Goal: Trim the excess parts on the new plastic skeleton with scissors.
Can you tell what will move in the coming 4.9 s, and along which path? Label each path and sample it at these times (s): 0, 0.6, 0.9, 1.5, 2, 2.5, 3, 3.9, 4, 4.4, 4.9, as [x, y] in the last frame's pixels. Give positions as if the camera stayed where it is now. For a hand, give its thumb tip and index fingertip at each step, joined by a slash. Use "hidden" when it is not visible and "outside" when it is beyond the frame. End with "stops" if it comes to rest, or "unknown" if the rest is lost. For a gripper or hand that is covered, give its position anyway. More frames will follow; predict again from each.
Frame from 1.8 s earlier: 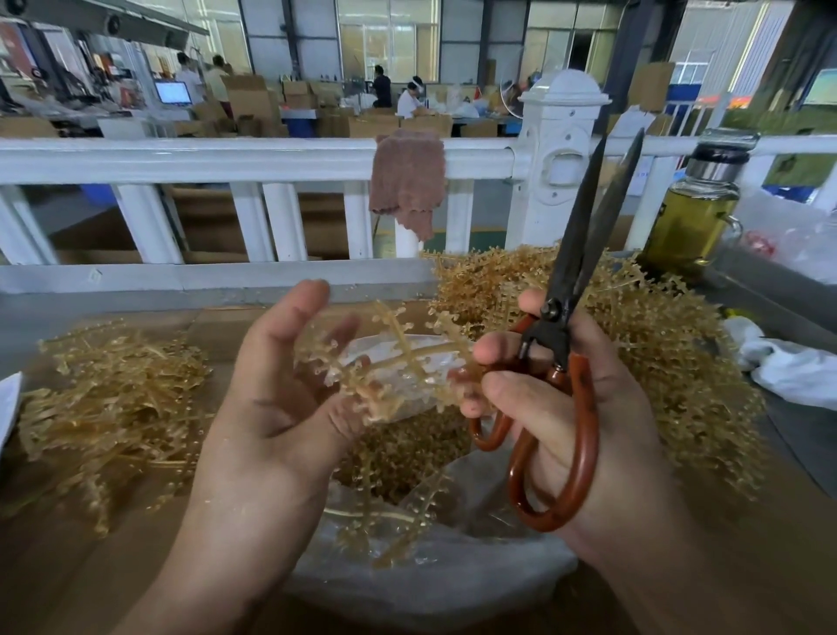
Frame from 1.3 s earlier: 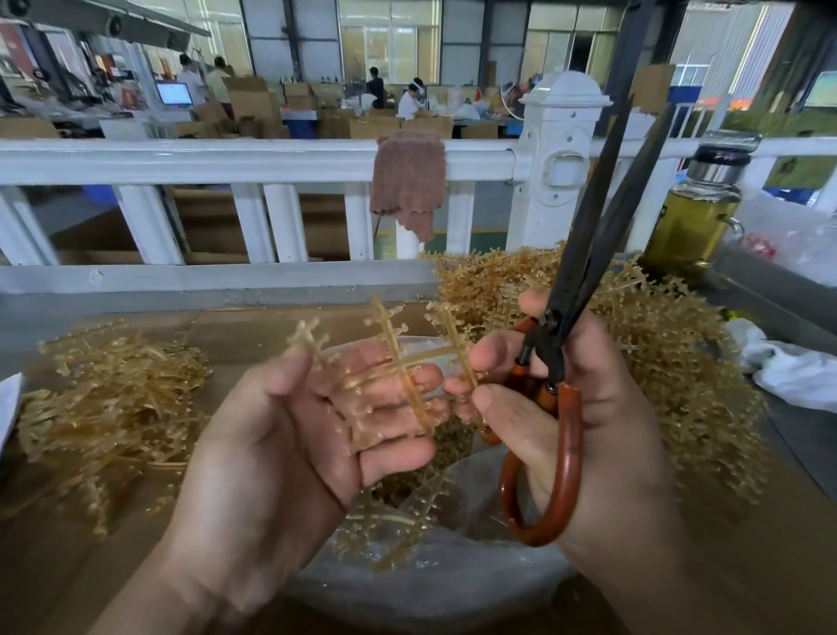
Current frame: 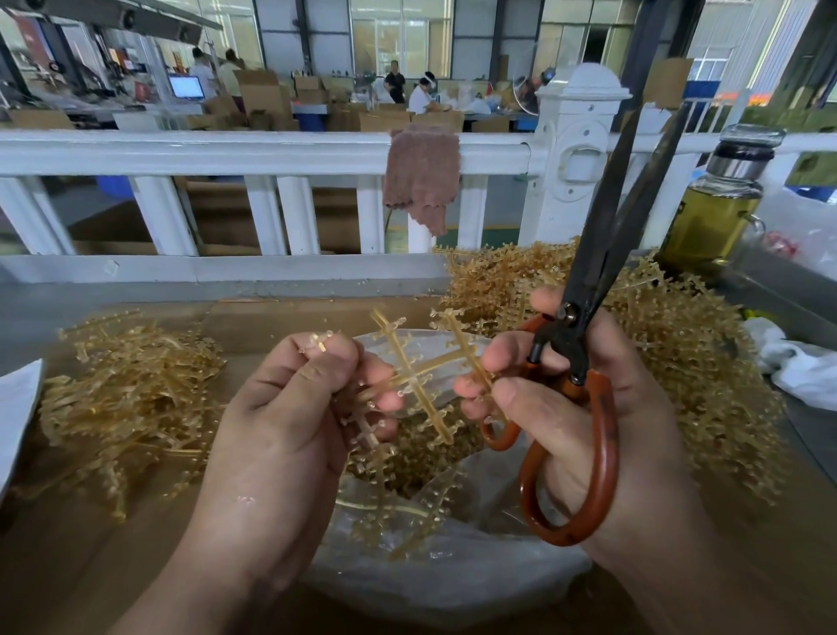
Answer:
scissors with red-brown handles: [565, 330] [576, 329] [584, 324] [586, 323] [567, 331] [546, 341] [541, 352] [539, 355] [536, 355] [537, 358] [550, 346]
amber branched plastic skeleton: [405, 374] [416, 384] [423, 378] [428, 378] [433, 427] [422, 396] [431, 414] [413, 414] [411, 414] [410, 418] [443, 429]
left hand: [353, 350]/[363, 371] [367, 352]/[372, 370] [359, 361]/[363, 353] [364, 382]/[359, 341] [433, 407]/[436, 396] [439, 403]/[445, 394] [441, 437]/[452, 411] [433, 395]/[420, 416] [443, 399]/[422, 413] [426, 380]/[419, 391] [441, 421]/[448, 383]
right hand: [501, 391]/[527, 301] [509, 384]/[534, 295] [522, 382]/[542, 296] [526, 373]/[538, 294] [500, 388]/[519, 298] [488, 393]/[512, 298] [481, 399]/[502, 320] [480, 400]/[493, 318] [477, 400]/[490, 319] [479, 403]/[492, 326] [494, 380]/[510, 317]

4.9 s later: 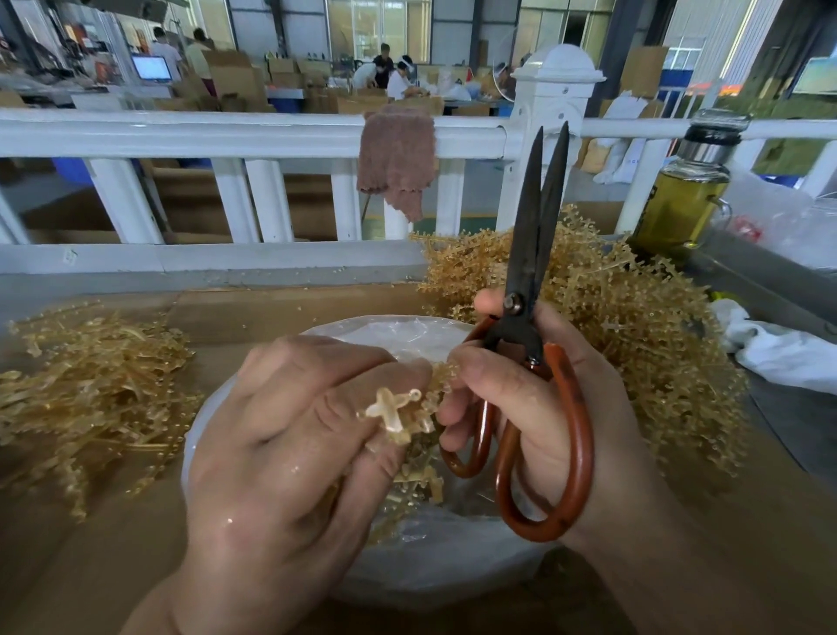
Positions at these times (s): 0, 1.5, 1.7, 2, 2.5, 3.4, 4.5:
scissors with red-brown handles: [515, 325] hidden [519, 324] [499, 339] [462, 395] [446, 408] [451, 415]
amber branched plastic skeleton: [408, 411] hidden [417, 417] [414, 397] [294, 347] [259, 341] [299, 346]

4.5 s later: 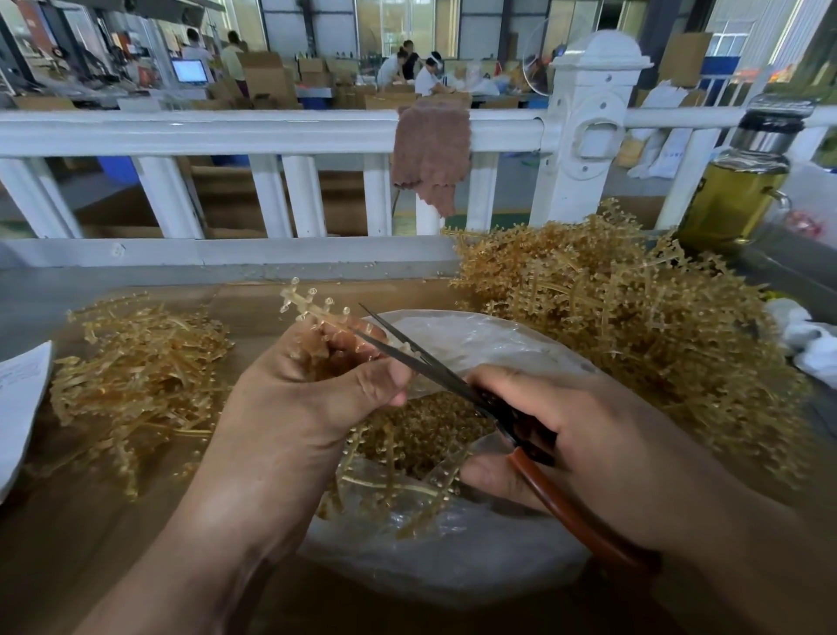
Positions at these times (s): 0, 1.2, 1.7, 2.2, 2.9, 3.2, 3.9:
left hand: [414, 369]/[398, 357] [417, 379]/[399, 366] [414, 382]/[397, 367] [408, 372]/[394, 367] [393, 359]/[407, 374] [394, 364]/[403, 370] [387, 366]/[401, 381]
right hand: [461, 481]/[447, 386] [472, 468]/[477, 413] [466, 459]/[483, 428] [467, 456]/[493, 433] [463, 452]/[472, 419] [464, 450]/[479, 424] [460, 454]/[472, 418]

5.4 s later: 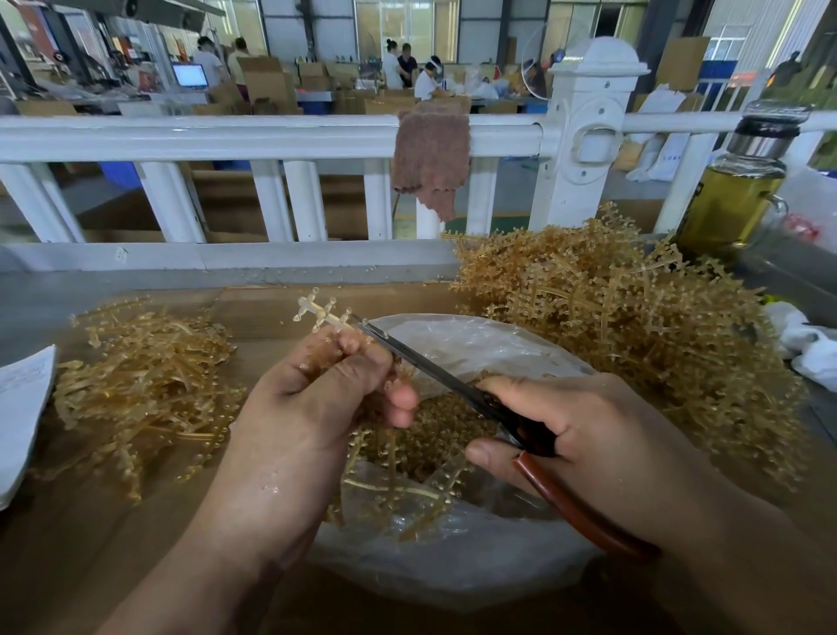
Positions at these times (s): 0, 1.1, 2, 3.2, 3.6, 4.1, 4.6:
amber branched plastic skeleton: [348, 334] [388, 342] [392, 342] [388, 343] [374, 344] [393, 355] [391, 354]
left hand: [375, 353]/[389, 370] [385, 343]/[393, 360] [389, 349]/[396, 363] [388, 346]/[400, 363] [358, 331]/[376, 350] [382, 335]/[387, 357] [372, 337]/[386, 357]
right hand: [470, 447]/[497, 435] [459, 448]/[464, 411] [466, 439]/[465, 409] [464, 437]/[473, 427] [463, 442]/[487, 436] [462, 438]/[475, 425] [460, 440]/[479, 433]

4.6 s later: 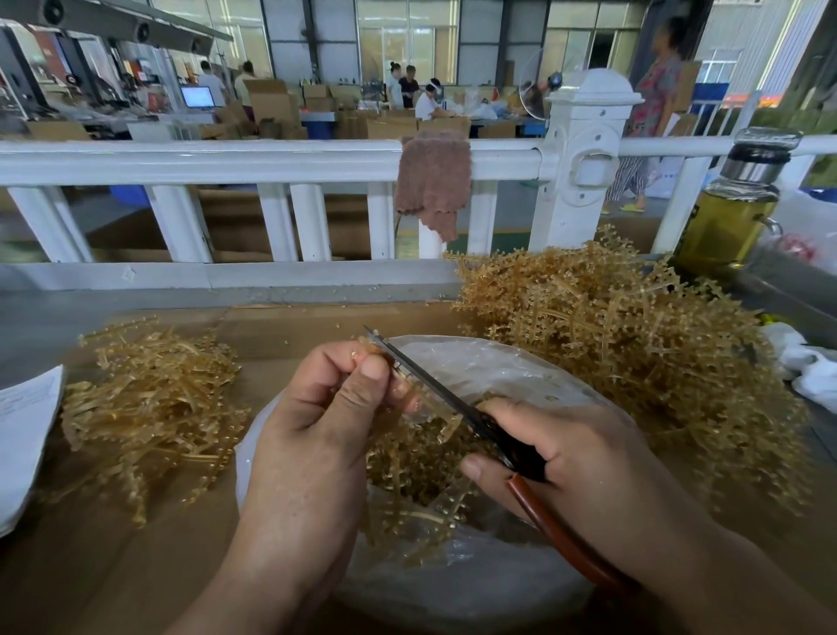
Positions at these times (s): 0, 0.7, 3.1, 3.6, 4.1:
scissors with red-brown handles: [494, 432] [494, 428] [576, 347] [570, 355] [559, 366]
amber branched plastic skeleton: [396, 380] [411, 383] [477, 393] [460, 392] [392, 356]
left hand: [378, 363]/[392, 382] [391, 370]/[403, 392] [425, 384]/[463, 368] [477, 434]/[498, 429] [417, 379]/[411, 383]
right hand: [465, 465]/[483, 457] [465, 463]/[484, 445] [499, 392]/[517, 335] [522, 384]/[514, 333] [540, 372]/[509, 341]

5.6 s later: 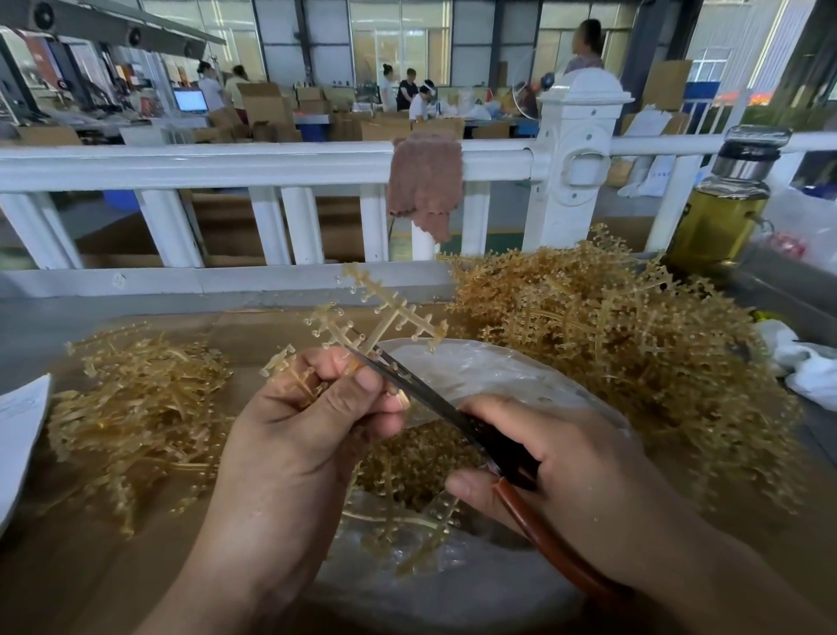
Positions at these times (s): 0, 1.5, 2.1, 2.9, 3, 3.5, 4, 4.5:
amber branched plastic skeleton: [361, 343] [359, 344] [364, 348] [357, 346] [351, 342] [344, 343] stops
left hand: [386, 387]/[364, 379] [376, 380]/[367, 384] [376, 381]/[374, 383] [361, 364]/[367, 378] [357, 356]/[361, 377] [347, 364]/[351, 372] stops
right hand: [450, 492]/[444, 420] [450, 469]/[454, 442] [452, 473]/[464, 450] [451, 472]/[467, 447] [453, 473]/[465, 445] [452, 479]/[459, 418] [455, 481]/[460, 442] [449, 478]/[454, 438]

